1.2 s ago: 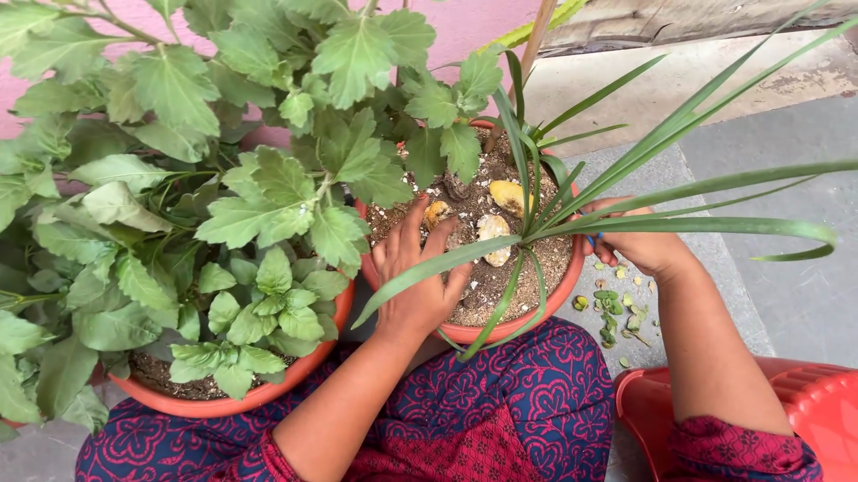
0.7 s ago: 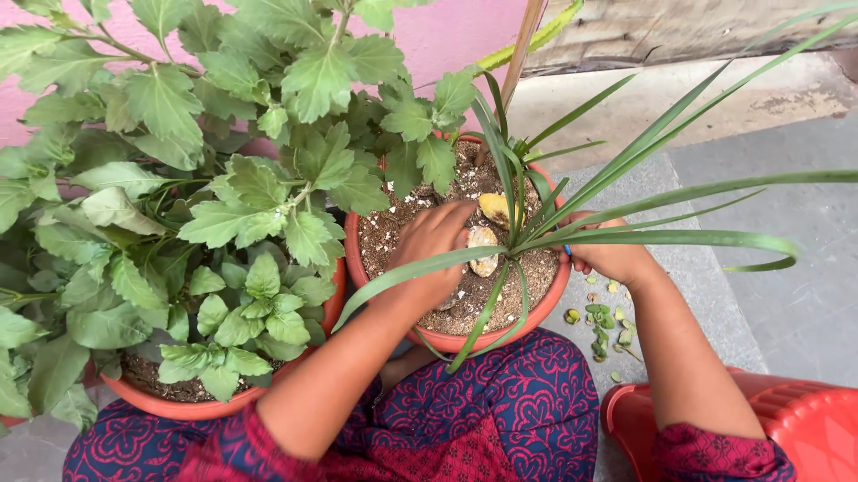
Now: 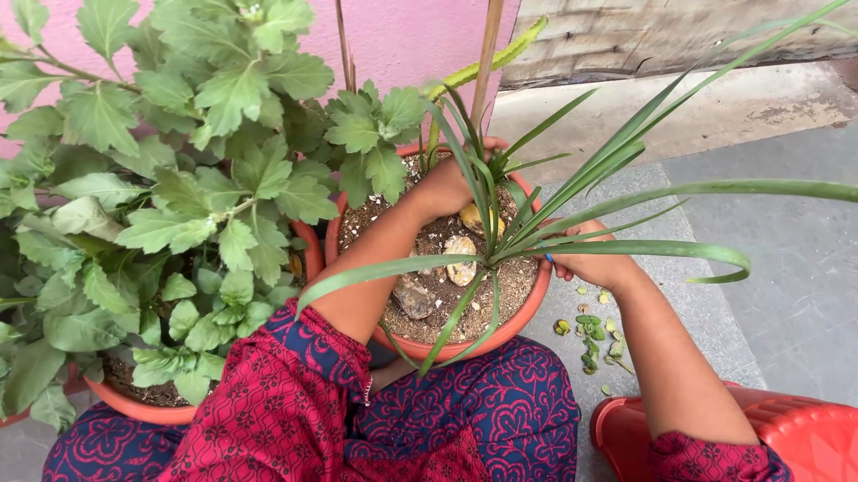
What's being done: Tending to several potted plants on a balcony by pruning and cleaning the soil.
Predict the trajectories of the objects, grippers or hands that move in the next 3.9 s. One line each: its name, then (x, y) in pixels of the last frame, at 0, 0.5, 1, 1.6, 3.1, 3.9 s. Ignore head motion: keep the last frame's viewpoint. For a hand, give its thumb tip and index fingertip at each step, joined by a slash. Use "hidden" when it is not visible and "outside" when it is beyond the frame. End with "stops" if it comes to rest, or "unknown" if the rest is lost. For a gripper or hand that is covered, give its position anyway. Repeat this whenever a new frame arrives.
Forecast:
blue-handled cutting tool: (550, 256) (557, 264) (550, 265) (550, 265) (567, 272) (557, 329)
left hand: (496, 180)/(507, 150) (500, 186)/(515, 173) (497, 189)/(516, 169) (499, 179)/(515, 165) (469, 202)/(481, 169) outside
right hand: (538, 251)/(535, 251) (556, 254)/(548, 254) (548, 260)/(547, 258) (545, 258)/(548, 263) (558, 277)/(549, 278) (521, 352)/(529, 336)

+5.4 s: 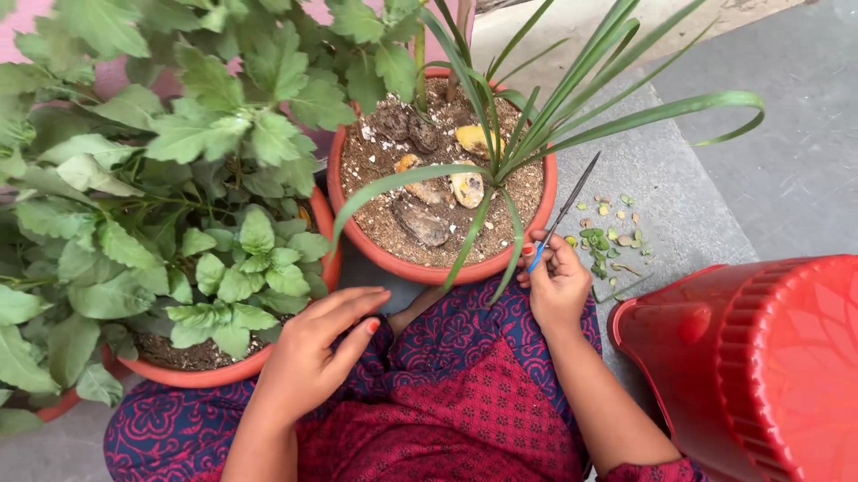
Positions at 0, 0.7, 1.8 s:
blue-handled cutting tool: (562, 216) (559, 210) (448, 311)
left hand: (372, 324)/(382, 298) (245, 392)/(253, 359) (99, 399)/(98, 369)
right hand: (530, 250)/(533, 234) (527, 247)/(529, 230) (436, 309)/(442, 279)

